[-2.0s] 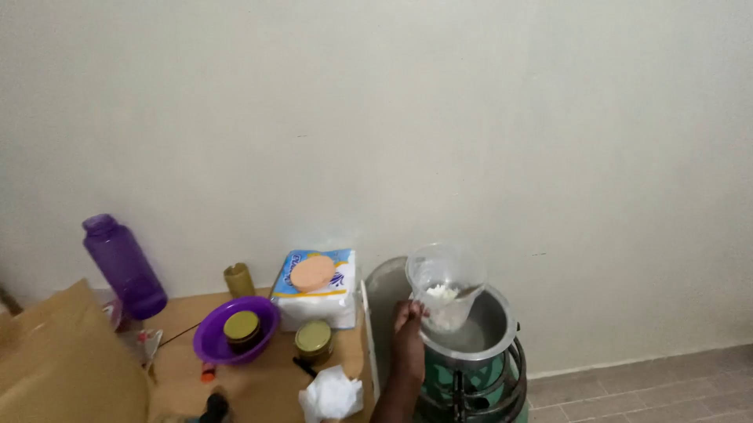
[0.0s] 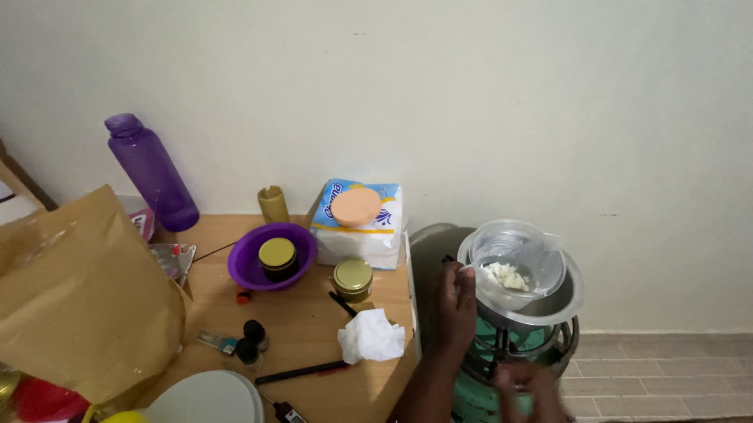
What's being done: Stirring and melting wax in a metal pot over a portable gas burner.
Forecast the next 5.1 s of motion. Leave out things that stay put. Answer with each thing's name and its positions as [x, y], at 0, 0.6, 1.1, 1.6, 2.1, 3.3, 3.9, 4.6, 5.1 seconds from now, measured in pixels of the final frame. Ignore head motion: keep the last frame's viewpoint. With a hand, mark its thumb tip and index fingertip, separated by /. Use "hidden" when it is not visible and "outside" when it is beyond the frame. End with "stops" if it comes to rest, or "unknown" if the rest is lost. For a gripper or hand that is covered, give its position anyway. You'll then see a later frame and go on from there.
wooden stirring stick: hidden [504, 296] [509, 299] [525, 290] [538, 290] [530, 293] [530, 292] [544, 286] [547, 297]
left hand: [468, 272]/[469, 275] [483, 276]/[474, 288] [487, 279]/[478, 288] [482, 276]/[475, 290] [469, 272]/[464, 299] [467, 275]/[469, 298] [468, 276]/[464, 302] [467, 276]/[467, 302] [467, 274]/[459, 302]

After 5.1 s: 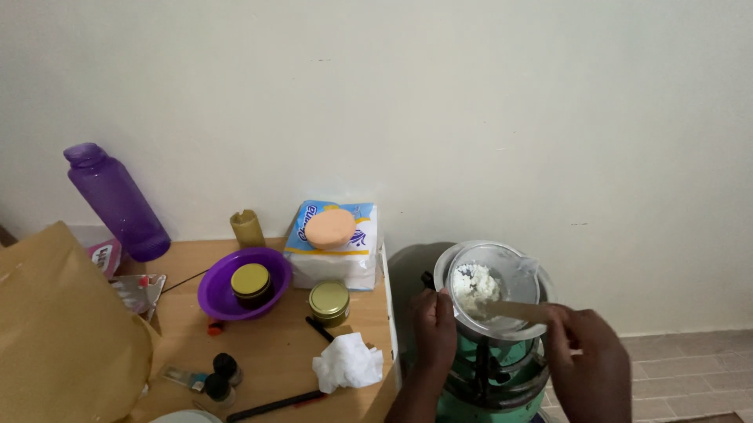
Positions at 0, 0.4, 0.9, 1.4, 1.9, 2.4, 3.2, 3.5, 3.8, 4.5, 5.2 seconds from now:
wooden stirring stick: [519, 311] [493, 317] [493, 307] [508, 305] [491, 311] [507, 315] [507, 308] [501, 309] [496, 313] [499, 319] [506, 320]
left hand: [443, 290]/[435, 319] [443, 291]/[443, 316] [437, 290]/[437, 317] [439, 290]/[439, 314] [437, 288]/[443, 311] [441, 287]/[437, 319] [439, 288]/[437, 319] [438, 289]/[442, 318] [438, 291]/[445, 317] [448, 316]/[433, 310] [463, 319]/[456, 312]
right hand: [553, 320]/[542, 308] [503, 341]/[500, 313] [517, 331]/[509, 315] [529, 332]/[526, 313] [500, 344]/[500, 324] [529, 334]/[527, 322] [538, 325]/[528, 310] [511, 338]/[504, 318] [499, 349]/[498, 328] [498, 354]/[496, 339] [509, 352]/[508, 342]

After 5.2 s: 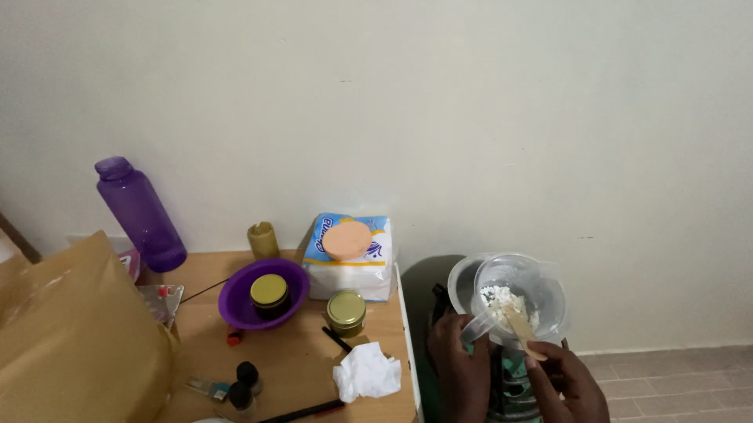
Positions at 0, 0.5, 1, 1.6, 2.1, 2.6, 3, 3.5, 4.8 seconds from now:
shallow purple bowl: [264, 295] [264, 295] [264, 295] [263, 296] [260, 290] [272, 306] outside outside outside
gold candle tin: [271, 302] [271, 302] [271, 302] [271, 302] [266, 297] [281, 310] outside outside outside
round gold tin lid: [268, 289] [268, 289] [268, 289] [268, 289] [263, 285] [277, 296] outside outside outside
left hand: [480, 328]/[473, 322] [475, 336]/[463, 315] [383, 350]/[375, 332] [219, 322]/[211, 306] [200, 306]/[220, 293] [182, 332]/[186, 336] outside outside outside
right hand: [529, 360]/[527, 350] [538, 368]/[535, 353] [441, 390]/[441, 404] [288, 327]/[277, 314] [289, 308]/[281, 301] [324, 321]/[312, 323] outside outside outside

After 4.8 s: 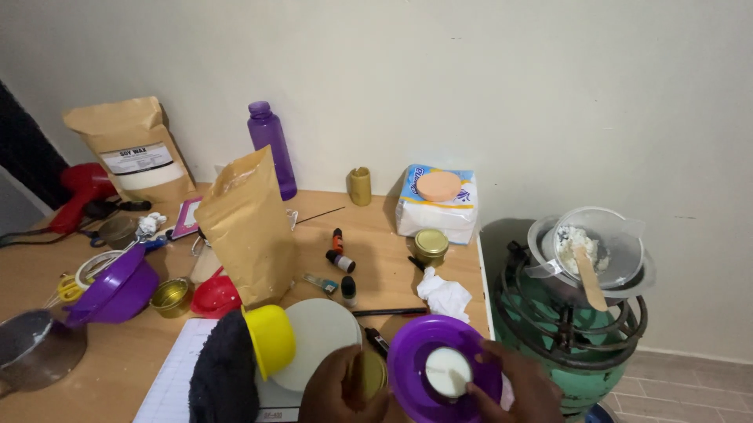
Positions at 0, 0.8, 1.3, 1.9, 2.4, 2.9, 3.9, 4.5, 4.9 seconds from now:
gold candle tin: [447, 375] [450, 366] [458, 351] [445, 328] [435, 334] [422, 333] [433, 341] stops
round gold tin lid: [369, 375] [332, 398] [344, 406] [337, 414] stops
left hand: [391, 390]/[364, 349] [356, 415]/[324, 372] [361, 410]/[335, 382] [446, 369]/[427, 312] [440, 359]/[423, 324] [447, 356]/[417, 323] [436, 367]/[417, 318] [429, 365]/[415, 318] [428, 368]/[419, 319]
right hand: [471, 391]/[488, 342] [439, 395]/[456, 337] [450, 387]/[465, 324] [441, 355]/[449, 297] [433, 356]/[457, 299] [465, 350]/[477, 320] [445, 375]/[443, 340] [445, 382]/[444, 342] [438, 382]/[448, 330]

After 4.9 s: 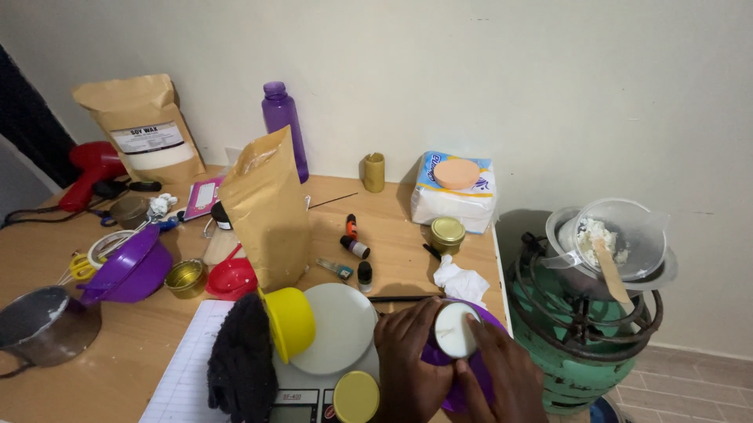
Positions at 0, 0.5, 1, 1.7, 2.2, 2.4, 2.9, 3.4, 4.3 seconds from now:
left hand: [451, 353]/[444, 304] [452, 355]/[440, 303] [446, 357]/[438, 301] [461, 343]/[436, 302] [462, 351]/[439, 301] [463, 345]/[440, 302] [466, 348]/[441, 303] [467, 345]/[438, 302] [464, 345]/[429, 299]
right hand: [460, 367]/[470, 316] [459, 371]/[469, 326] [455, 359]/[449, 330] [461, 346]/[462, 334] [470, 342]/[470, 334] [473, 342]/[472, 334] [466, 346]/[470, 332] [469, 344]/[469, 335] [489, 341]/[493, 318]

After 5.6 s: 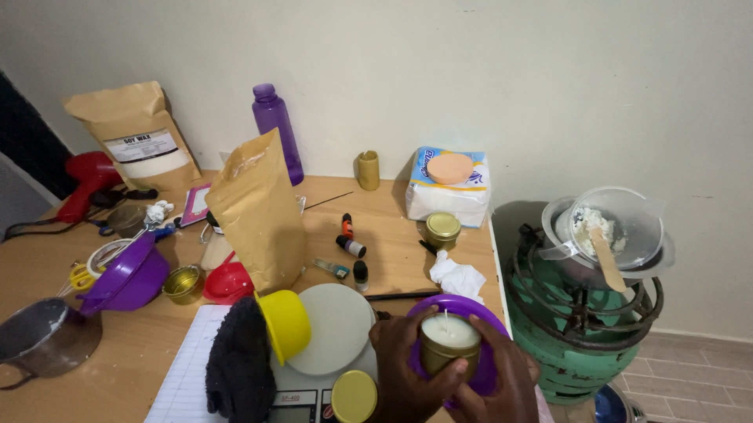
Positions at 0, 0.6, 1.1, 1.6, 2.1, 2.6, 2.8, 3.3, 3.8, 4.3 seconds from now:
gold candle tin: [449, 345] [465, 343] [465, 352] [469, 348] [468, 353] [466, 345] stops
left hand: [460, 365]/[434, 312] [482, 391]/[445, 327] [472, 388]/[447, 323] [463, 386]/[447, 320] [487, 399]/[453, 310] [477, 379]/[444, 308] [477, 381]/[440, 309] [478, 373]/[437, 313] stops
right hand: [450, 373]/[472, 322] [485, 374]/[499, 335] [485, 384]/[494, 332] [482, 378]/[508, 342] [490, 394]/[506, 348] [477, 378]/[508, 334] [480, 378]/[504, 335] stops

